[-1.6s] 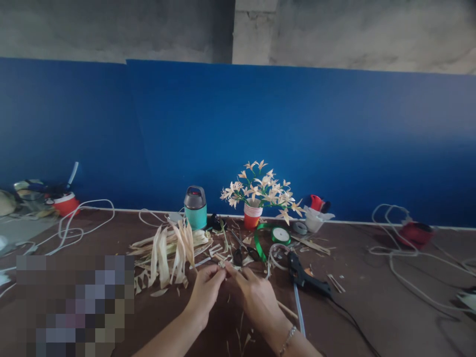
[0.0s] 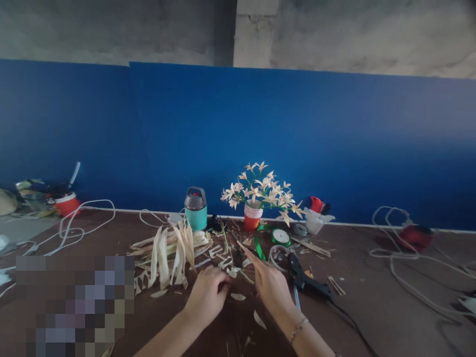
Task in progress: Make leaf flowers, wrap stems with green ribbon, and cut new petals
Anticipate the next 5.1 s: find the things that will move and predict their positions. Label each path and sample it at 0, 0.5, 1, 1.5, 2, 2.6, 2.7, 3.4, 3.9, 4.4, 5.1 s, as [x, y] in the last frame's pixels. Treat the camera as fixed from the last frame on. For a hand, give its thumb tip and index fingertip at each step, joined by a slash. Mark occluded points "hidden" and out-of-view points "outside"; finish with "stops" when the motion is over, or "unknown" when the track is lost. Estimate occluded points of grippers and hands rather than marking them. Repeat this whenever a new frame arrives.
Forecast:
wooden stick: [264, 273] [260, 275] [254, 285] [255, 282] [253, 279] [259, 280] [254, 280] [262, 293] [271, 274] [255, 290] [271, 271]
dried husk petal: hidden hidden [231, 273] [232, 272] [232, 272] [235, 270] [232, 269] [229, 269] [226, 264] [226, 269] [228, 290]
left hand: [223, 284]/[231, 287] [214, 273]/[218, 279] [224, 278]/[228, 284] [236, 272]/[238, 283] [240, 281]/[240, 286] [235, 276]/[233, 282] [232, 272]/[232, 277] [228, 270]/[223, 282] [227, 267]/[225, 282] [228, 267]/[225, 280] [222, 290]/[229, 293]
right hand: [261, 269]/[246, 250] [256, 271]/[241, 253] [239, 278]/[236, 281] [243, 277]/[237, 281] [239, 279]/[235, 274] [242, 269]/[238, 273] [242, 269]/[236, 260] [247, 292]/[225, 264] [256, 267]/[245, 245] [237, 285]/[222, 266] [264, 265]/[251, 245]

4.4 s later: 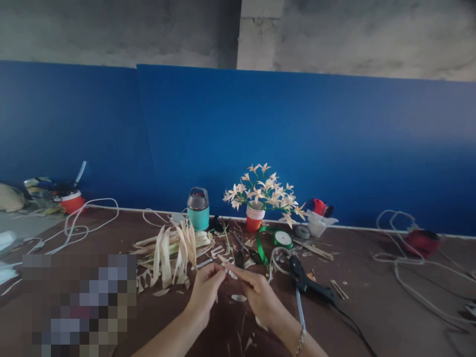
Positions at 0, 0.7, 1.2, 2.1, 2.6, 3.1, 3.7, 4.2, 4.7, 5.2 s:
wooden stick: [257, 292] [273, 273] [266, 273] [259, 277] [260, 278] [261, 280] [256, 297] [263, 293] [256, 296] [265, 294]
dried husk petal: [228, 270] [230, 291] hidden hidden hidden hidden hidden hidden hidden hidden
dried husk petal: hidden hidden hidden [238, 276] [239, 274] [241, 270] [236, 268] [230, 266] [234, 265] [230, 264]
left hand: [230, 268]/[227, 280] [223, 291]/[231, 294] [230, 271]/[236, 274] [232, 275]/[236, 280] [236, 273]/[241, 273] [241, 272]/[239, 279] [235, 270]/[240, 273] [229, 270]/[228, 286] [232, 269]/[235, 282] [231, 269]/[230, 283]
right hand: [239, 286]/[224, 267] [266, 267]/[253, 246] [263, 268]/[249, 248] [252, 278]/[242, 269] [245, 272]/[245, 281] [244, 268]/[240, 272] [240, 275]/[229, 271] [248, 287]/[229, 263] [241, 281]/[232, 264] [251, 288]/[230, 261]

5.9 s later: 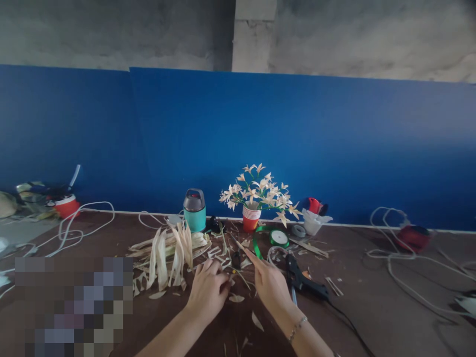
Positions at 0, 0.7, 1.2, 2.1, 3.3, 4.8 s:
wooden stick: [264, 275] [264, 274] [255, 280] [253, 294] [270, 269] [257, 279]
dried husk petal: hidden [211, 294] [225, 266] [232, 268] [225, 261] [227, 288]
left hand: [228, 281]/[231, 284] [200, 290]/[210, 292] [222, 265]/[220, 272] [230, 271]/[232, 278] [224, 265]/[225, 279] [218, 286]/[227, 290]
right hand: [261, 269]/[246, 250] [260, 269]/[245, 250] [245, 267]/[238, 253] [239, 276]/[227, 266] [256, 259]/[247, 243] [249, 275]/[240, 276]

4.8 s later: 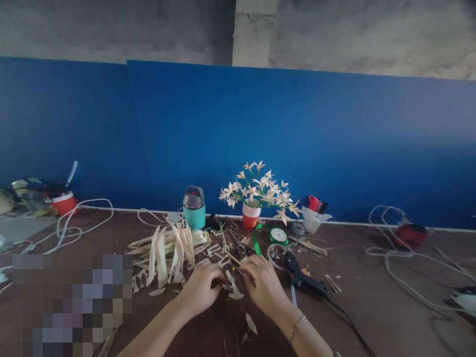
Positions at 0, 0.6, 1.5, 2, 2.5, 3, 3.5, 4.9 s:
thin green flower stem: [223, 237] [223, 237] [223, 237] [223, 237] [223, 237] [223, 237] hidden [245, 256]
left hand: [218, 283]/[227, 287] [203, 271]/[215, 271] [228, 293]/[233, 288] [221, 281]/[226, 285] [225, 279]/[228, 285] [204, 245]/[209, 252] [227, 231]/[222, 232] [238, 271]/[236, 289]
right hand: [248, 273]/[240, 273] [242, 289]/[232, 291] [246, 276]/[240, 278] [242, 287]/[234, 282] [238, 282]/[235, 285] [241, 275]/[237, 279] [240, 274]/[237, 279] [239, 269]/[249, 285]

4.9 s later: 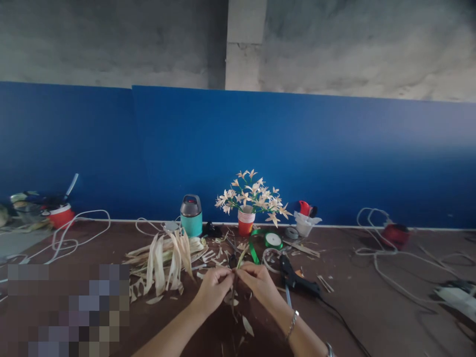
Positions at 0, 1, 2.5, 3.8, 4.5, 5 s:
thin green flower stem: [240, 259] [240, 265] [235, 268] [234, 264] [235, 268] [241, 265]
left hand: [234, 274]/[233, 291] [222, 277]/[224, 284] [237, 280]/[235, 294] [238, 282]/[243, 293] [234, 287]/[234, 295] [236, 289]/[232, 294]
right hand: [235, 271]/[245, 286] [236, 278]/[246, 286] [230, 271]/[233, 279] [230, 272]/[238, 281] [230, 268]/[241, 278] [238, 261]/[246, 274]

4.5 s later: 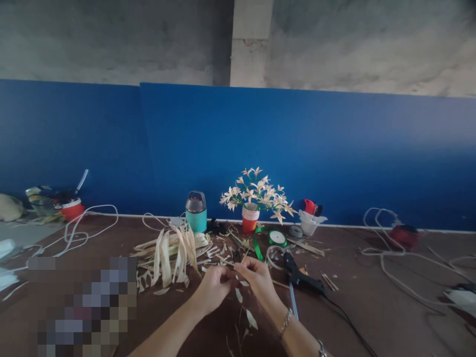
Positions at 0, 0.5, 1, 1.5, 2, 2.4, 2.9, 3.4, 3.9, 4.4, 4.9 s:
thin green flower stem: [240, 263] [246, 260] [247, 260] [238, 265] [232, 271] [238, 272] [234, 267] [233, 267] [233, 267] [232, 270] [235, 265]
left hand: [239, 282]/[238, 290] [241, 284]/[237, 289] [228, 277]/[228, 281] [235, 261]/[237, 282] [232, 278]/[233, 282] [229, 277]/[238, 275] [228, 267]/[232, 268] [228, 269]/[230, 271] [230, 270]/[231, 274] [229, 274]/[231, 279] [233, 267]/[235, 260]
right hand: [235, 263]/[245, 274] [243, 257]/[251, 269] [243, 256]/[252, 269] [241, 262]/[248, 274] [230, 274]/[234, 281] [232, 276]/[239, 285] [231, 270]/[234, 271] [232, 267]/[235, 275] [234, 272]/[229, 262] [239, 276]/[232, 276] [241, 269]/[234, 256]

